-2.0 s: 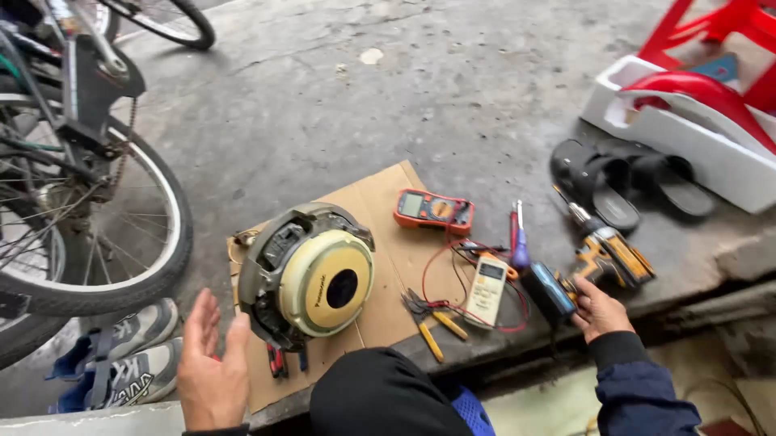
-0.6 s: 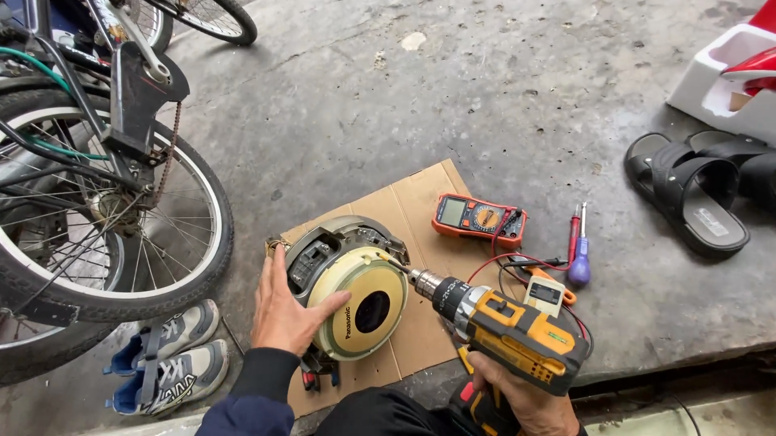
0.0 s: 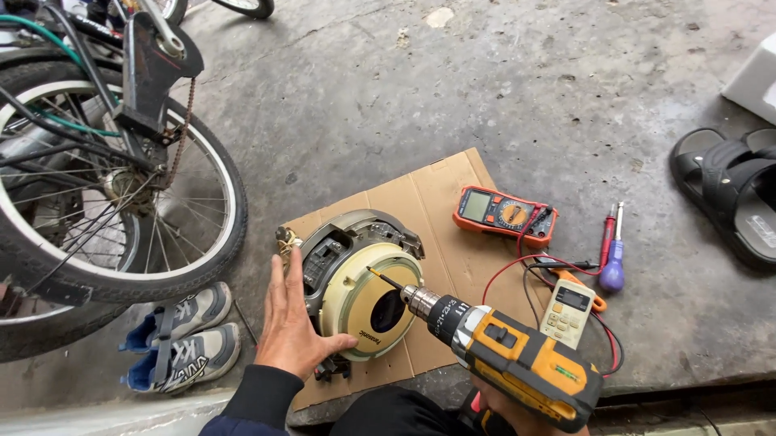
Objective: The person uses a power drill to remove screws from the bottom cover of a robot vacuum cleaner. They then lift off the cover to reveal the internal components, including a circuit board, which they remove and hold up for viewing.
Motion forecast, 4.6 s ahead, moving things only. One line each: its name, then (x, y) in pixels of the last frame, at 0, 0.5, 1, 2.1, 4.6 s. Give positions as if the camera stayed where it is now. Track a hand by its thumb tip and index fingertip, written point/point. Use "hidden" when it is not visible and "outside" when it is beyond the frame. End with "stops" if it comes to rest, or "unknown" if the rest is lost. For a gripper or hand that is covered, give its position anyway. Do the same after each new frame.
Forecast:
yellow and black cordless drill: (515, 361) (495, 363) (499, 364) (501, 356) (546, 383)
left hand: (354, 342)/(294, 248) (355, 341)/(307, 255) (354, 323)/(329, 276) (355, 323)/(330, 278) (354, 299)/(349, 295)
right hand: (482, 397)/(502, 362) (470, 404)/(479, 355) (468, 378)/(535, 406) (472, 405)/(476, 352) (501, 399)/(503, 391)

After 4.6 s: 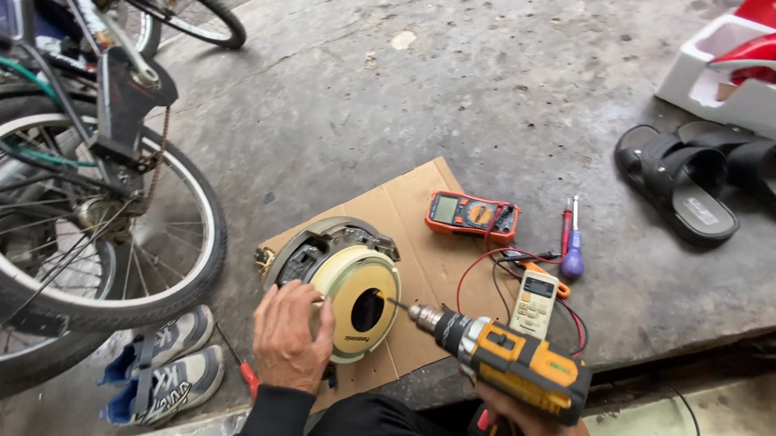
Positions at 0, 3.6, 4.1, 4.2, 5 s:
yellow and black cordless drill: (514, 363) hidden (480, 351) (479, 349) (478, 336)

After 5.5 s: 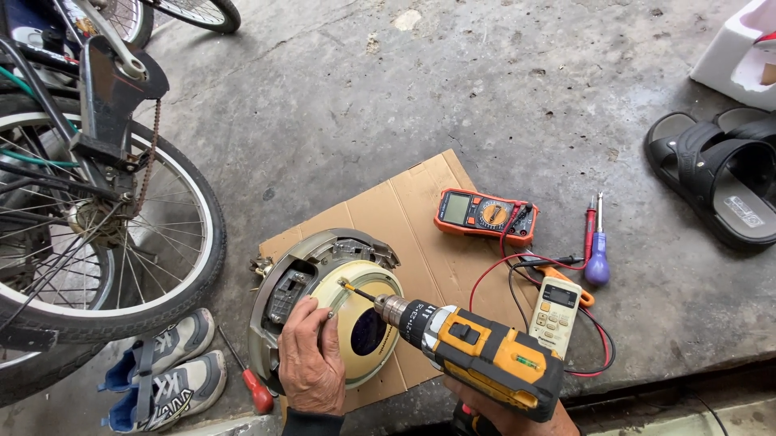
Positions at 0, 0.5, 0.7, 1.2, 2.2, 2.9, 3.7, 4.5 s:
yellow and black cordless drill: (485, 354) (489, 351) (496, 349) (521, 358) (636, 391) (572, 373) (485, 359) (471, 370)
left hand: (332, 319)/(326, 310) (347, 300)/(337, 297) (355, 298)/(350, 297) (365, 288)/(367, 283) (398, 277)/(386, 255) (342, 340)/(311, 320) (347, 336)/(305, 310) (344, 339)/(307, 313)
right hand: outside/(445, 378) (455, 409)/(471, 325) (467, 390)/(483, 318) (483, 388)/(495, 342) (582, 416)/(580, 420) (533, 396)/(517, 374) (456, 411)/(462, 348) (456, 408)/(453, 348)

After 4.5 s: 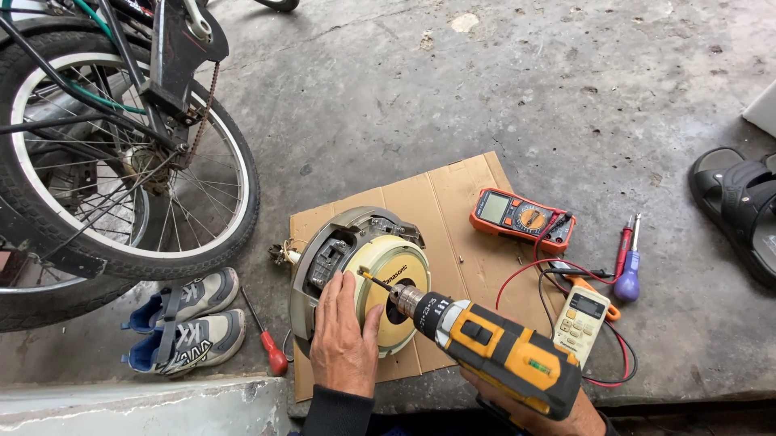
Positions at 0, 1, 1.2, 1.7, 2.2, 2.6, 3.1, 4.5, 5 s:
yellow and black cordless drill: (500, 351) (509, 338) (509, 343) (508, 348) (513, 351) (529, 359) (536, 365) hidden outside
left hand: (378, 306)/(348, 275) (376, 311)/(349, 282) (376, 311)/(350, 282) (374, 311)/(351, 283) (370, 308)/(347, 277) (377, 314)/(354, 280) (377, 316)/(352, 280) (504, 256)/(497, 264) (420, 375)/(413, 371)
right hand: (481, 383)/(482, 330) (469, 355)/(483, 353) (471, 357)/(483, 342) (472, 361)/(478, 333) (474, 369)/(478, 338) (489, 379)/(490, 350) (491, 382)/(497, 369) unknown

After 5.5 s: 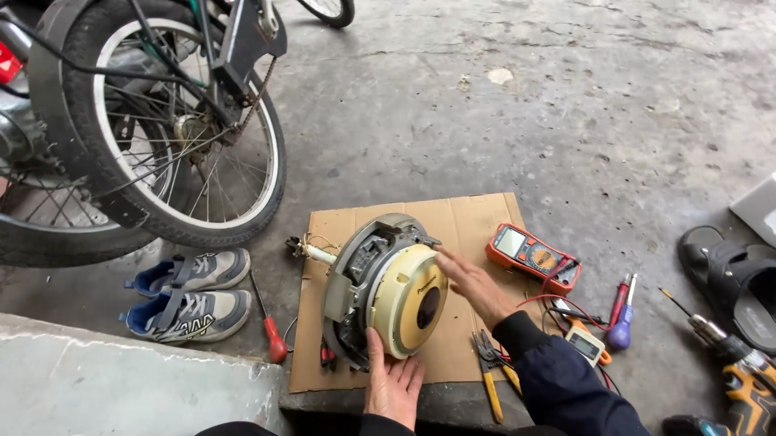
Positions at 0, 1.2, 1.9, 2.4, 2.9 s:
round cream Panasonic cover: (412, 300) (722, 301) (679, 292) stops
left hand: (368, 335)/(392, 340) (374, 383)/(372, 365) (370, 341)/(384, 340) (367, 362)/(358, 338) unknown
right hand: (439, 258)/(431, 244) (769, 310)/(759, 304) outside (615, 321)/(628, 333) (633, 337)/(651, 339)

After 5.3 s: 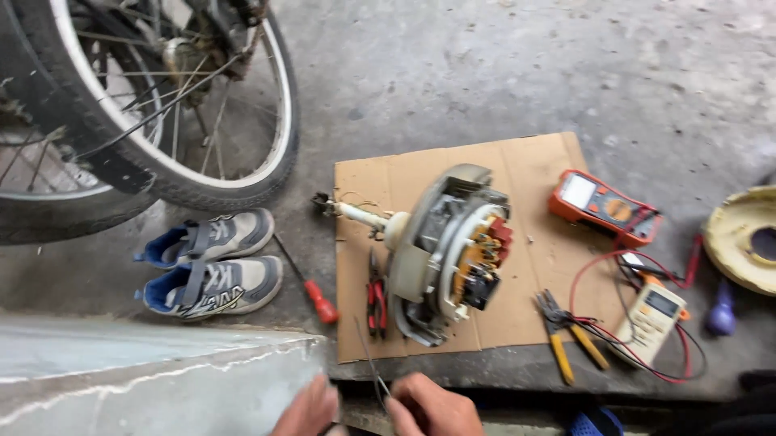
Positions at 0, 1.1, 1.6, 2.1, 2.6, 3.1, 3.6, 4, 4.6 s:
round grey appliance body with circuit board: (446, 254) (445, 256) (437, 254) (442, 256) (433, 257) (433, 256) (409, 259) (392, 269) (433, 253)
thin metal tool with loop handle: (376, 373) (583, 361) (596, 322) (725, 294) (675, 229) (620, 186) (607, 161) (582, 169) (585, 181)
left hand: (367, 418)/(335, 363) (484, 338)/(469, 316) (475, 311)/(464, 285) (494, 271)/(490, 245) (480, 270)/(481, 239) (482, 271)/(480, 239) (443, 281)/(440, 254) (421, 302)/(415, 272) (480, 267)/(476, 238)
right hand: (391, 400)/(399, 408) (559, 375)/(528, 354) (568, 334)/(538, 308) (674, 301)/(614, 272) (609, 216)/(579, 213) (558, 194)/(548, 191) (548, 177)/(543, 174) (531, 187)/(521, 184) (530, 191)/(522, 193)

